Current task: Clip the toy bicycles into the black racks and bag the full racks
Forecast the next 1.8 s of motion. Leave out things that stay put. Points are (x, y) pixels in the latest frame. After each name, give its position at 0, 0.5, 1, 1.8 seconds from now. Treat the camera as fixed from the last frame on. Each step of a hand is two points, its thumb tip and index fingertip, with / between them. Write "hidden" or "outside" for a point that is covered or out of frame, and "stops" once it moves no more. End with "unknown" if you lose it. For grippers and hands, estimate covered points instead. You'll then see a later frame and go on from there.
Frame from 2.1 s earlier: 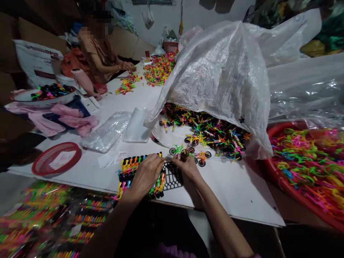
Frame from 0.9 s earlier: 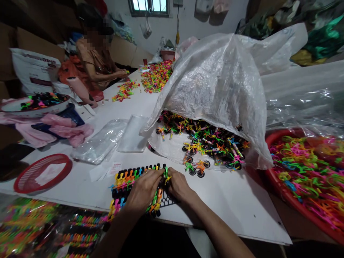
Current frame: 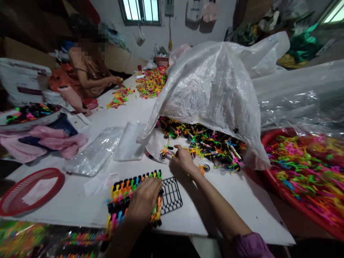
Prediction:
black plastic rack: (146, 199) (148, 206) (148, 206) (139, 206)
orange toy bicycle with green handlebars: (168, 153) (169, 178) (184, 185) (162, 201)
left hand: (160, 185)/(164, 185) (165, 183)/(157, 170) (162, 192)/(159, 176) (164, 215)/(169, 207)
right hand: (173, 158)/(173, 148) (181, 190)/(178, 186) (177, 200)/(181, 199) (165, 211)/(163, 213)

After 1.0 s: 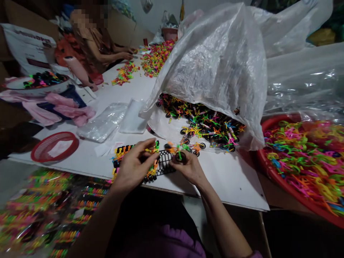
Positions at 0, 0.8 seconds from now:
orange toy bicycle with green handlebars: (177, 152) (158, 164)
left hand: (156, 153)/(155, 141) (157, 172)/(162, 167)
right hand: (169, 162)/(174, 163) (160, 173)/(158, 174)

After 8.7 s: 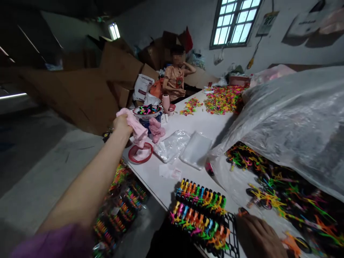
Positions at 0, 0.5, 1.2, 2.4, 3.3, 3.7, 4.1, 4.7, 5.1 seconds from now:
black plastic rack: (204, 219) (204, 219) (203, 213) (202, 212) (211, 217) (198, 210) (197, 209) (198, 209) (201, 204)
pink cloth: (135, 129) (141, 133) (148, 138) stops
yellow toy bicycle: (261, 197) (261, 197) (267, 196) (249, 195) (288, 233) (237, 214) (231, 206) (234, 204) (234, 204)
yellow toy bicycle with green handlebars: hidden hidden hidden hidden hidden hidden hidden (235, 194) (239, 213)
right hand: (247, 231)/(238, 217) (253, 233)/(245, 218) (265, 209)/(260, 204) (248, 208)/(251, 212) (256, 228)/(252, 229) (228, 218)/(224, 214) (223, 212)/(220, 210) (242, 204)/(241, 204) (240, 228)/(240, 226)

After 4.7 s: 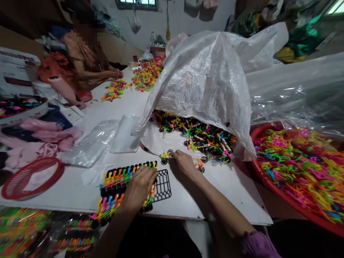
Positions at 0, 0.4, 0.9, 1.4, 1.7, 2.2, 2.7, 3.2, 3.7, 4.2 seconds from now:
yellow toy bicycle with green handlebars: (167, 156) (168, 168) (164, 189) (160, 187) (158, 194) stops
green toy bicycle with orange handlebars: (187, 170) (187, 170) (187, 170) (184, 167) (181, 163) (174, 169) (170, 169) (174, 164) (150, 184) (173, 169)
left hand: (156, 173)/(157, 173) (154, 188)/(157, 185) (163, 198)/(163, 190) (159, 197)/(161, 190) (126, 176)/(129, 170) (135, 177)/(136, 177) (158, 171)/(161, 166) (113, 160)/(111, 154) (162, 168)/(164, 154) (158, 169)/(160, 166)
right hand: (169, 161)/(171, 160) (167, 179)/(168, 177) (163, 195)/(160, 194) (186, 169)/(180, 166) (187, 161)/(187, 163) (170, 176)/(169, 174) (169, 171)/(167, 170) (175, 171)/(174, 169) (149, 185)/(155, 183) (169, 171)/(169, 169)

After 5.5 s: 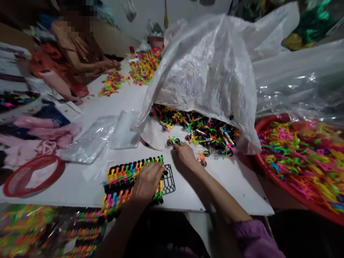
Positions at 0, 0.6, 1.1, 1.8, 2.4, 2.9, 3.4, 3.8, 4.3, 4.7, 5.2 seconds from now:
green toy bicycle: (174, 141) (178, 151) (176, 150) (171, 184) (164, 184) (164, 183) (160, 191) stops
yellow toy bicycle with pink handlebars: hidden hidden hidden hidden hidden (191, 138) (183, 170) (178, 165) (165, 163) (162, 162) (160, 155)
yellow toy bicycle with pink handlebars: hidden hidden hidden hidden (168, 131) (168, 131) (168, 131) (168, 131) (168, 131) (168, 131) (163, 125)
left hand: (164, 171)/(166, 168) (164, 170)/(167, 167) (164, 171)/(166, 171) (165, 196)/(166, 186) (162, 194)/(165, 189) (164, 193)/(166, 192) (164, 168)/(165, 170) (166, 168)/(168, 166) (169, 169)/(168, 168) (165, 167)/(167, 169) (163, 167)/(168, 170)
right hand: (177, 152)/(174, 150) (164, 172)/(163, 172) (180, 154)/(182, 152) (169, 188)/(168, 189) (177, 170)/(174, 169) (190, 140)/(189, 138) (189, 167)/(188, 168) (168, 168)/(168, 171) (166, 170)/(163, 169) (164, 171)/(165, 171) (164, 132)/(164, 130)

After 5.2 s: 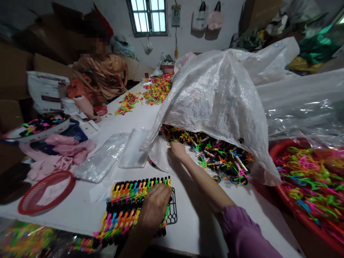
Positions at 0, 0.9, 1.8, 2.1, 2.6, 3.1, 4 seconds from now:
black plastic rack: (141, 208) (142, 206) (141, 214) (141, 212) (136, 207) (141, 214) (140, 218)
yellow toy bicycle with pink handlebars: (169, 182) (172, 192) (172, 192) (172, 192) (172, 192) (172, 192) hidden
yellow toy bicycle with pink handlebars: (171, 143) (181, 165) (184, 203) (179, 209) (170, 204) (173, 219) (171, 224)
orange toy bicycle: hidden hidden hidden hidden (205, 161) (189, 177) (175, 184)
left hand: (171, 191)/(175, 194) (170, 185)/(170, 187) (173, 224)/(178, 219) (177, 224)/(178, 212) (170, 220)/(175, 216) (171, 235)/(175, 230) (182, 197)/(176, 174)
right hand: (172, 150)/(172, 148) (185, 168)/(188, 170) (175, 209)/(174, 208) (179, 215)/(174, 214) (206, 173)/(202, 173) (192, 195)/(190, 195) (183, 198)/(185, 195)

